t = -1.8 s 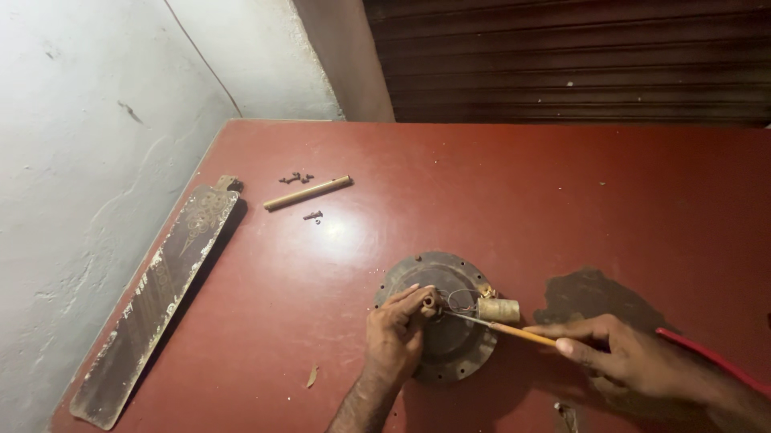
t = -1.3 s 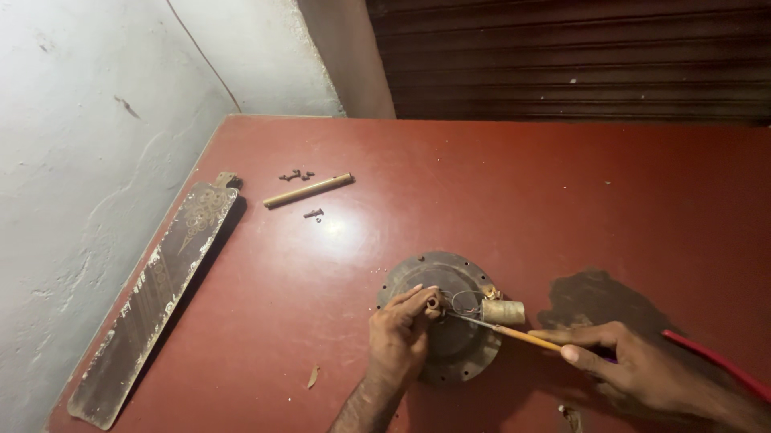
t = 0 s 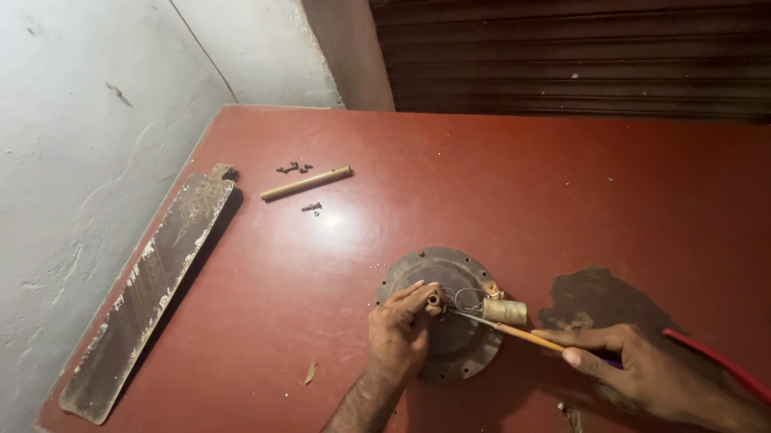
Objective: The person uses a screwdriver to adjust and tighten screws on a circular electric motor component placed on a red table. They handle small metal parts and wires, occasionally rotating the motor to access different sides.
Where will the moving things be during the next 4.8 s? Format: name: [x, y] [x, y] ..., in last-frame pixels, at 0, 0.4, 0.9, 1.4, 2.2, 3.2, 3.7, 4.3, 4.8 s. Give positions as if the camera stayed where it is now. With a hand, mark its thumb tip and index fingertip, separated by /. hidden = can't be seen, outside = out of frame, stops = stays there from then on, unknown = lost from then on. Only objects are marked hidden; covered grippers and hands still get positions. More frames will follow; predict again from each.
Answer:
round grey fan motor: [440, 314] [440, 315] [439, 318] [439, 318] [437, 317] [436, 318] [427, 319] stops
purple-handled yellow screwdriver: [538, 340] [535, 339] [529, 336] [538, 343] [534, 347] [498, 424] [489, 424] stops
left hand: [422, 315]/[436, 286] [425, 312]/[437, 288] [423, 312]/[437, 287] [433, 302]/[438, 289] [430, 303]/[436, 290] [429, 318]/[424, 285] [424, 319]/[425, 294] stops
right hand: [562, 357]/[543, 342] [563, 364]/[543, 333] [572, 374]/[538, 333] [570, 356]/[536, 342] [561, 375]/[536, 330] outside/[519, 417] [458, 315]/[459, 313] [450, 302]/[452, 302] [453, 303]/[451, 295]

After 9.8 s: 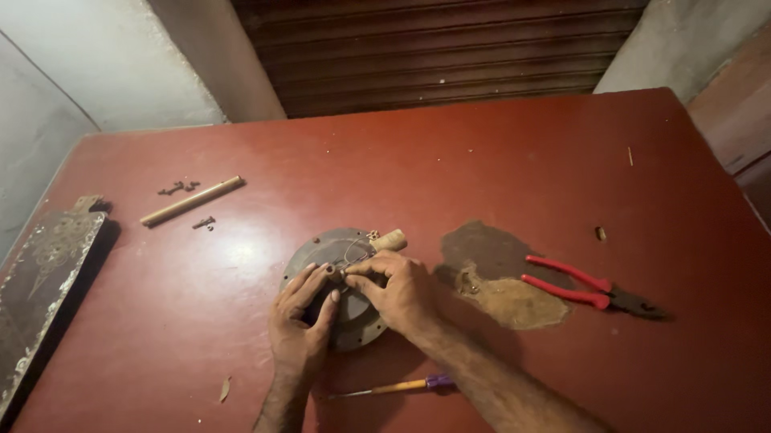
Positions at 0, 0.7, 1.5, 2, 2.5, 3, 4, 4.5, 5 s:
small metal ring: hidden hidden hidden [358, 362] [330, 387] [319, 396] [312, 393] [291, 393] [247, 362]
small dark screw: hidden hidden hidden hidden hidden hidden [323, 382] [304, 379] [257, 348]
left hand: [335, 294]/[328, 270] [338, 295]/[326, 270] [257, 338]/[276, 286] [249, 361]/[326, 272] [219, 380]/[302, 282] [207, 391]/[296, 286] [198, 395]/[302, 285] [180, 400]/[275, 287] [144, 371]/[224, 269]
right hand: [349, 279]/[349, 267] [360, 278]/[362, 267] [406, 280]/[404, 272] [371, 373]/[368, 356] [343, 393]/[333, 366] [339, 379]/[335, 354] [330, 384]/[331, 360] [325, 367]/[325, 333] [285, 351]/[289, 324]

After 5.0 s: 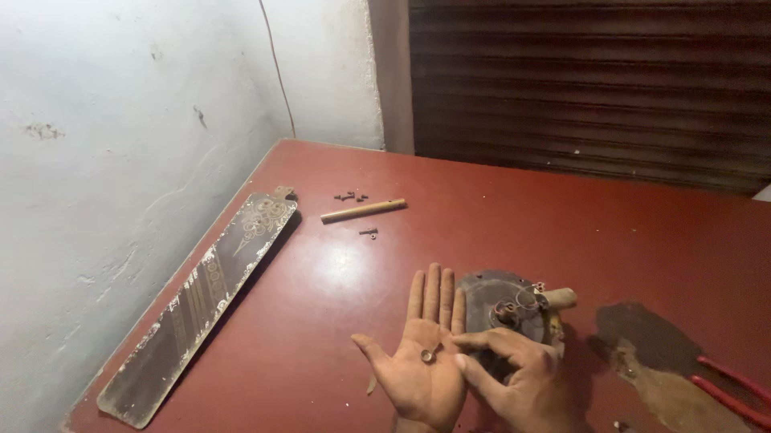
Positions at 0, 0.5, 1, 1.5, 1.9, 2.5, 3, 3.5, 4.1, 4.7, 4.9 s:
small metal ring: [428, 356] [397, 308] hidden hidden hidden hidden hidden hidden hidden [438, 207] [438, 207]
small dark screw: [438, 346] hidden hidden hidden hidden hidden hidden hidden [434, 216] stops
left hand: [346, 334]/[424, 271] [326, 287]/[393, 241] [334, 261]/[387, 235] [338, 235]/[391, 211] [345, 229]/[400, 202] [359, 228]/[401, 204] [369, 214]/[404, 202] [366, 229]/[395, 211] [366, 233]/[392, 215] [366, 239]/[390, 223] [367, 245]/[393, 231]
right hand: [457, 358]/[460, 336] [395, 315]/[392, 287] [387, 286]/[384, 277] [395, 262]/[388, 248] [404, 252]/[401, 240] [409, 235]/[410, 228] [435, 206]/[435, 206] [436, 212]/[437, 209] [443, 209]/[445, 207] [457, 218]/[459, 212] [474, 220]/[475, 213]

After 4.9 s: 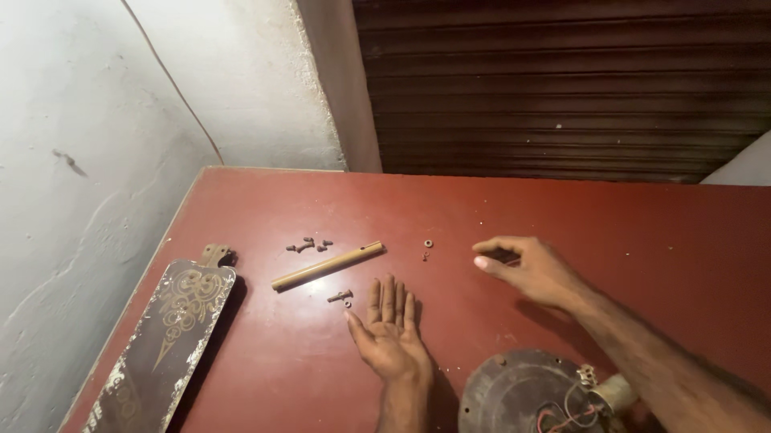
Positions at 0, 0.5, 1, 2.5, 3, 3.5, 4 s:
round grey fan motor: [538, 403] [538, 403] [526, 415] [530, 413] [532, 419] [532, 419] [524, 418]
left hand: [346, 316]/[375, 281] [403, 377]/[432, 338] [453, 383]/[448, 350] [462, 362]/[458, 340] [470, 379]/[474, 352] [466, 395]/[460, 363] [458, 416]/[448, 382]
right hand: [480, 265]/[477, 250] [572, 340]/[565, 321] [607, 414]/[633, 393] [585, 413]/[595, 376] [591, 420]/[593, 377] [595, 411]/[586, 364] [586, 402]/[568, 356]

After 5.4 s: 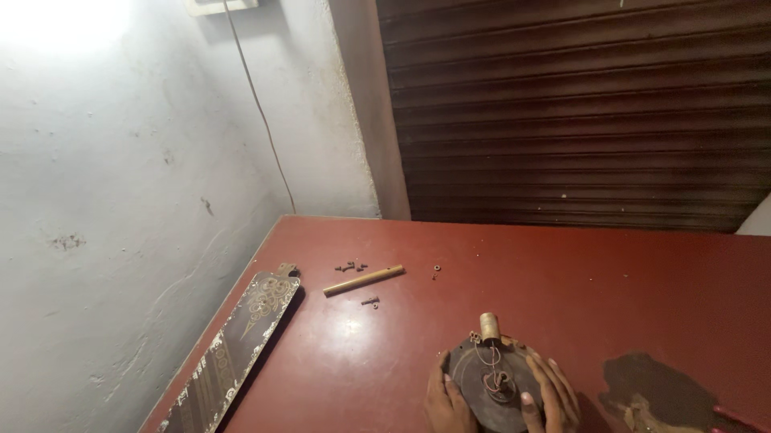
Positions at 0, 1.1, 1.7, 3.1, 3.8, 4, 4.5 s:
round grey fan motor: [499, 387] [506, 405] [505, 404] [505, 404] [504, 407] stops
purple-handled yellow screwdriver: hidden hidden outside [523, 432] [474, 387] [472, 389] [468, 393]
left hand: [445, 378]/[443, 352] [456, 406]/[439, 388] outside outside/[471, 428] [461, 423]/[446, 394] stops
right hand: [528, 391]/[533, 359] [556, 407]/[557, 361] outside outside/[539, 401] [490, 387]/[491, 337] [487, 387]/[486, 340] [480, 393]/[478, 345]

